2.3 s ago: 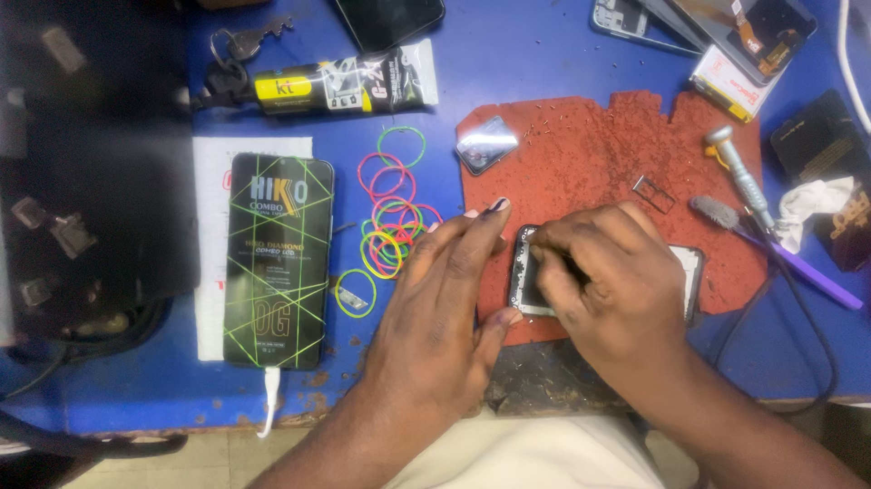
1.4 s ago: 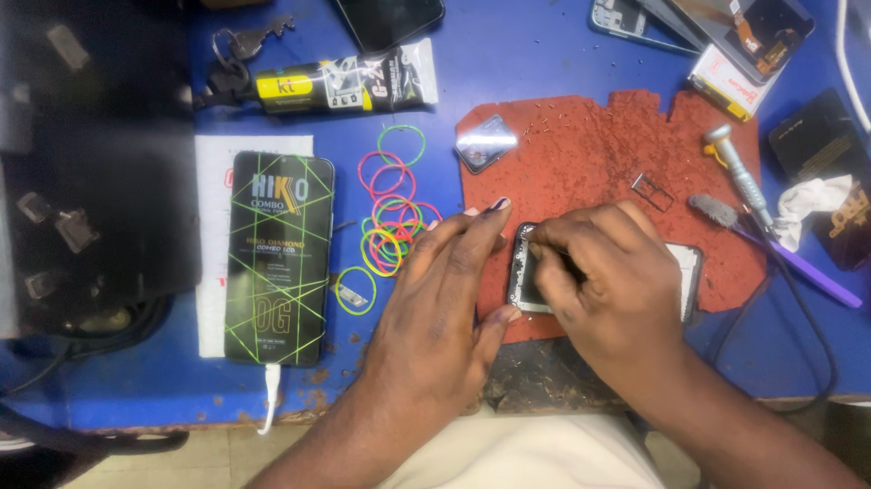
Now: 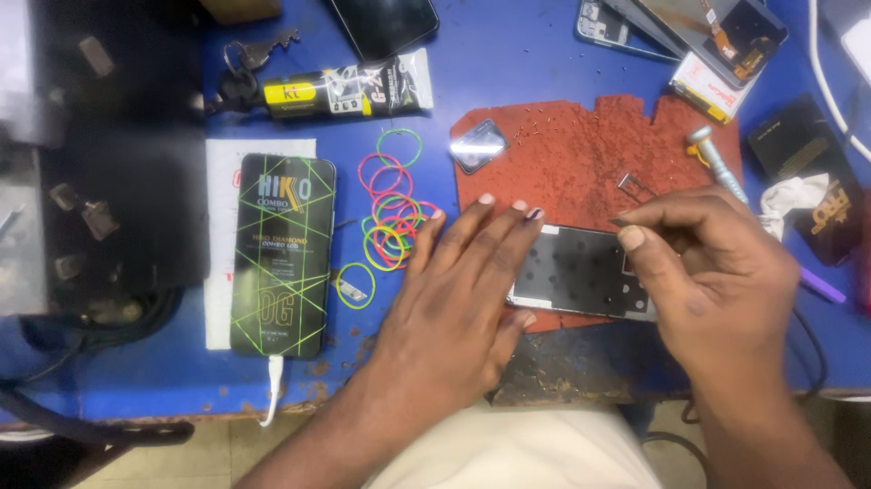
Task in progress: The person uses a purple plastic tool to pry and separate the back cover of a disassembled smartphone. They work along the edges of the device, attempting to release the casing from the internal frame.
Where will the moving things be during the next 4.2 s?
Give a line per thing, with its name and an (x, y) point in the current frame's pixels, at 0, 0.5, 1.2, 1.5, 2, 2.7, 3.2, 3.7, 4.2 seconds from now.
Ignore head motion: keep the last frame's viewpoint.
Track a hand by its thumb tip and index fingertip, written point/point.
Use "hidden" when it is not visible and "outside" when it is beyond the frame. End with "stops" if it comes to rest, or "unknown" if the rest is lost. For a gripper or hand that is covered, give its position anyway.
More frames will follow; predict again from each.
disassembled smartphone body: (596, 274) (572, 270) (574, 278) (575, 271) (549, 245) (568, 264) stops
thin metal blade: (621, 224) (607, 242) (642, 238) (663, 230) (625, 220) (570, 177) (569, 179) (569, 180) (564, 192)
left hand: (524, 318)/(529, 216) (486, 278)/(508, 186) (502, 293)/(532, 209) (509, 291)/(552, 208) (575, 344)/(517, 254) (544, 369)/(543, 283) (547, 376)/(544, 290) stops
right hand: (629, 233)/(633, 218) (622, 249)/(625, 237) (657, 240)/(659, 227) (681, 229)/(687, 215) (639, 225)/(643, 214) (580, 185)/(581, 170) (581, 187)/(581, 173) (579, 188)/(581, 176) (576, 201)/(575, 185)

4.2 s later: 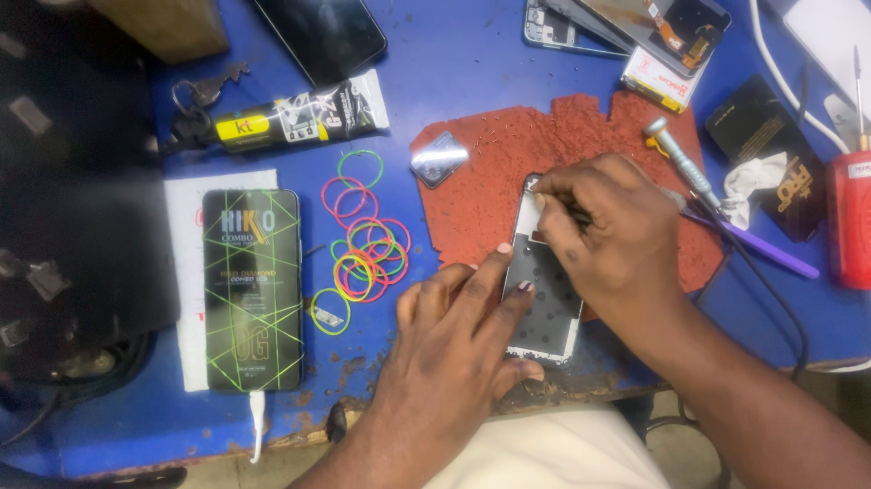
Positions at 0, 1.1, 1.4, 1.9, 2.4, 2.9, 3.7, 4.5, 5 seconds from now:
thin metal blade: (536, 193) (534, 194) (534, 192) (529, 207) (526, 214) (525, 210) (517, 239) (514, 247) (511, 266)
left hand: (538, 381)/(525, 291) (537, 379)/(525, 291) (535, 379)/(525, 293) (533, 382)/(524, 292) (534, 379)/(523, 291) (532, 376)/(521, 288) (530, 370)/(503, 251) (529, 371)/(490, 237) (523, 366)/(491, 232)
right hand: (548, 201)/(545, 185) (543, 203)/(545, 190) (545, 199)/(546, 187) (542, 213)/(545, 201) (539, 223)/(539, 209) (537, 218)/(540, 204) (532, 252)/(533, 233) (530, 258)/(530, 241) (527, 277)/(525, 263)

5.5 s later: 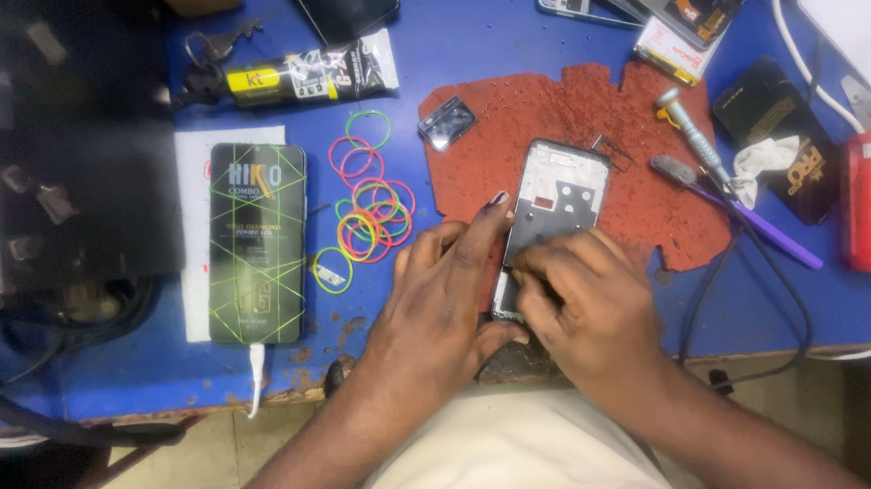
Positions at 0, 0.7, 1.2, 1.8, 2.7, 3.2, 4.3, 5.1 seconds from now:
thin metal blade: (510, 269) (510, 281) (500, 310) (500, 312) (543, 151) (537, 153) (519, 224) (511, 252)
left hand: (520, 341)/(500, 199) (510, 334)/(508, 199) (499, 326)/(504, 203) (498, 323)/(504, 206) (519, 341)/(520, 250) (518, 338)/(522, 256) (517, 335)/(505, 222) (515, 331)/(505, 206)
right hand: (526, 279)/(524, 261) (528, 290)/(528, 274) (516, 322)/(515, 301) (516, 323)/(514, 302) (556, 156)/(557, 141) (552, 162)/(551, 145) (537, 234)/(531, 214) (534, 262)/(527, 243)

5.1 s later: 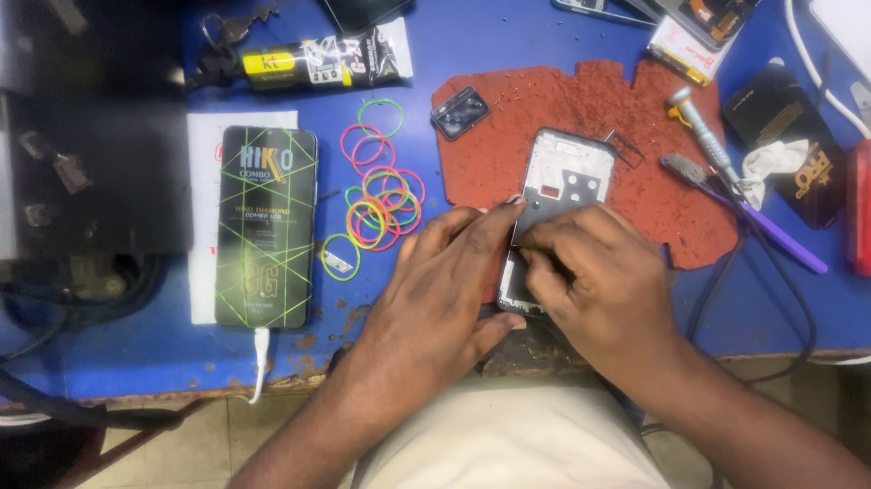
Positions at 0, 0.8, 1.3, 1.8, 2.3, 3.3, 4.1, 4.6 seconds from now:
disassembled smartphone body: (555, 224) (560, 223) (549, 230) (542, 230) (540, 251) (545, 255) (537, 255) (536, 254)
thin metal blade: (517, 247) hidden hidden (662, 270) stops
purple toothbrush: (746, 213) (746, 213) (746, 213) (733, 208) (789, 202) (739, 224) (660, 235) (705, 294)
left hand: (518, 328)/(512, 201) (510, 321)/(517, 201) (540, 334)/(505, 209) (507, 307)/(503, 207) (487, 301)/(499, 191) (491, 307)/(453, 177) (483, 306)/(444, 171) (483, 306)/(447, 171)
right hand: (538, 259)/(532, 240) (529, 324)/(509, 303) (644, 251)/(648, 240) (723, 225)/(730, 199) (789, 215)/(787, 176) (745, 233)/(765, 225) (676, 252)/(703, 244) (717, 307)/(726, 290)

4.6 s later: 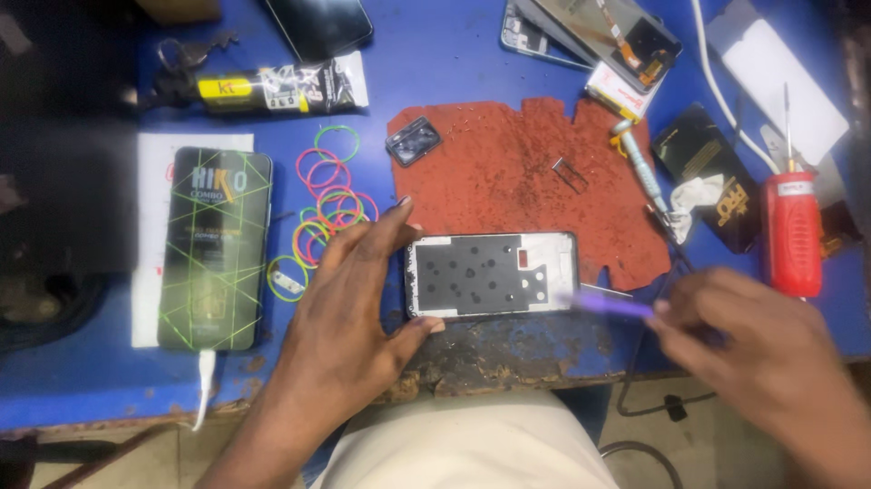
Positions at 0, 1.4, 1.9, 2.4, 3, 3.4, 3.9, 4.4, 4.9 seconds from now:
disassembled smartphone body: (491, 276) (471, 192) (449, 174) (448, 175) (465, 224) (455, 211) (464, 232) (458, 248) (468, 279)
thin metal blade: (606, 291) (504, 241) (491, 240) (490, 248) (493, 249) (489, 254) (490, 265) (492, 251) (492, 252)
purple toothbrush: (646, 314) (665, 270) stops
left hand: (441, 327)/(405, 195) (477, 176)/(475, 68) (441, 126)/(429, 49) (444, 136)/(429, 56) (484, 286)/(465, 173) (467, 236)/(445, 126) (488, 302)/(467, 195) (480, 332)/(456, 225) (494, 366)/(472, 278)
right hand: (661, 326)/(669, 310) (523, 251)/(517, 234) (513, 248)/(509, 231) (510, 260)/(506, 241) (509, 260)/(506, 242) (507, 262)/(504, 240) (509, 268)/(506, 252) (511, 260)/(510, 243) (507, 264)/(510, 246)

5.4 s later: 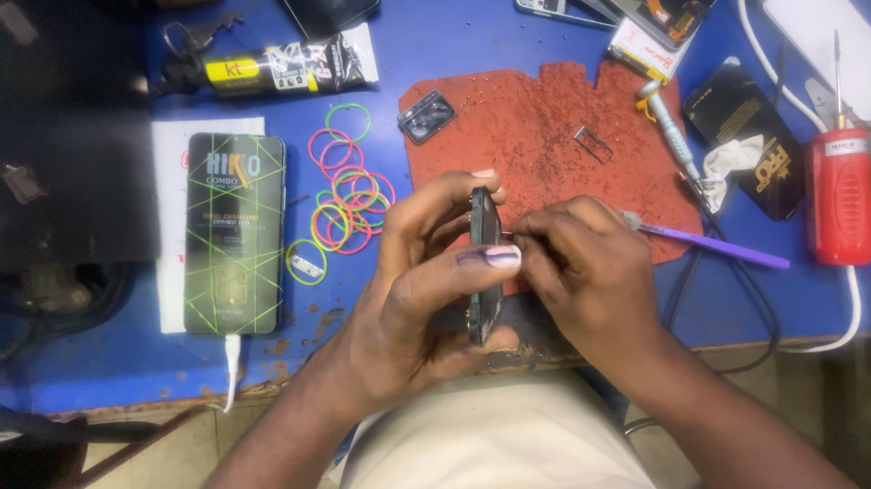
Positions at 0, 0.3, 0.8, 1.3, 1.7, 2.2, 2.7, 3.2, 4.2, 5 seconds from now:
thin metal blade: (509, 234) (509, 238) (508, 246) (506, 253) (507, 267) (508, 269) (508, 269) (512, 285) (510, 227) hidden
left hand: (519, 351)/(490, 270) (519, 351)/(492, 272) (519, 354)/(490, 273) (516, 354)/(487, 271) (514, 352)/(488, 271) (510, 352)/(484, 270) (515, 358)/(485, 275) (515, 361)/(490, 281) (509, 346)/(473, 263) (518, 354)/(490, 275)
right hand: (522, 246)/(522, 226) (523, 260)/(526, 241) (519, 260)/(524, 243) (520, 264)/(524, 247) (520, 277)/(521, 261) (526, 281)/(526, 264) (525, 282)/(523, 265) (525, 294)/(523, 274) (535, 240)/(525, 220) (530, 278)/(527, 259)

